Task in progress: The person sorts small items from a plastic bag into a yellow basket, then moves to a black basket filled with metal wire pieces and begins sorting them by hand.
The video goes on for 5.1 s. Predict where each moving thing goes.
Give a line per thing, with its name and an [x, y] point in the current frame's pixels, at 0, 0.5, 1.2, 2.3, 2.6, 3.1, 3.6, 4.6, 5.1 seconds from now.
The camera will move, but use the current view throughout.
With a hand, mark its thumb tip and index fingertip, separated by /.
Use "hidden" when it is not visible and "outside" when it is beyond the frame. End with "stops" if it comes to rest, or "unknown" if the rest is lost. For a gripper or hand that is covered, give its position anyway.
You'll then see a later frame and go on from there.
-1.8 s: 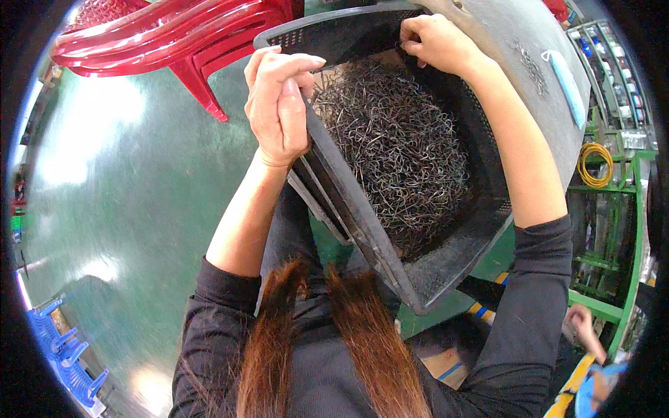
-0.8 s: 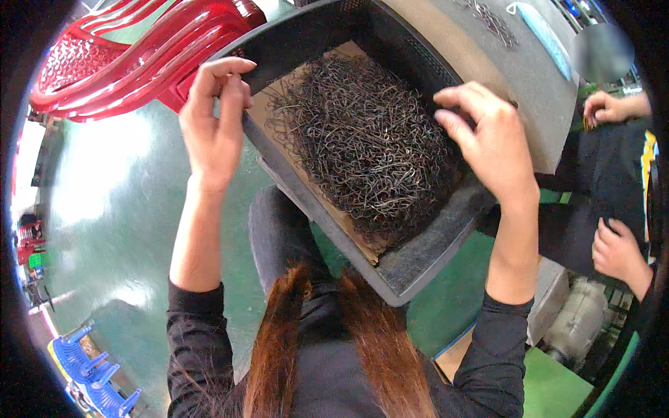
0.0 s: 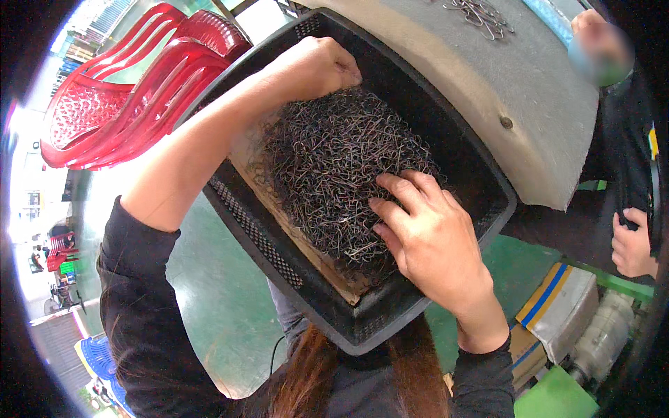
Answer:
left hand: [350, 80]/[354, 76] [346, 85]/[347, 81] [313, 89]/[311, 90] [412, 5]/outside [362, 87]/[364, 80] [352, 95]/[354, 84] [351, 103]/[345, 88] [360, 95]/[360, 94] [353, 65]/[344, 67]

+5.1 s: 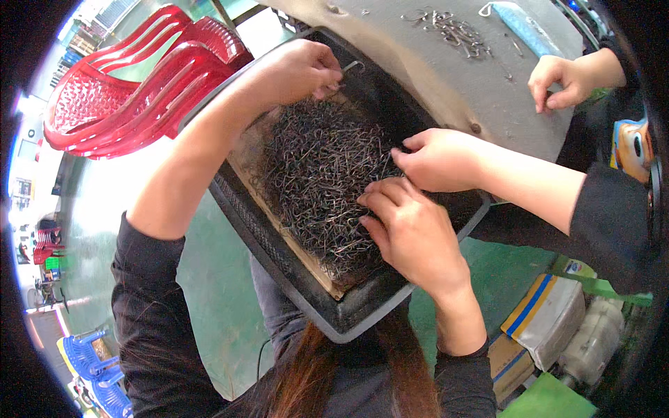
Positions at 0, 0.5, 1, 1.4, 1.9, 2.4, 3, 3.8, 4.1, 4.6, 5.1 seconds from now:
black plastic basket of wire hooks: [332, 180] [335, 176] [317, 190] [300, 194] [283, 196] [281, 193] [284, 193] stops
bent metal wire hook: hidden hidden hidden hidden hidden hidden hidden hidden hidden [278, 89] [272, 115]
left hand: [342, 77]/[334, 79] outside [195, 126]/[194, 109] [193, 133]/[198, 112] stops
right hand: [368, 220]/[373, 207] [371, 215]/[371, 199] [358, 207]/[349, 197] [309, 127]/[306, 122] [286, 118]/[283, 110] [285, 111]/[289, 109] [285, 119]/[283, 113] [295, 99]/[290, 95] [288, 93]/[288, 86] [271, 75]/[282, 75] [283, 107]/[278, 106]

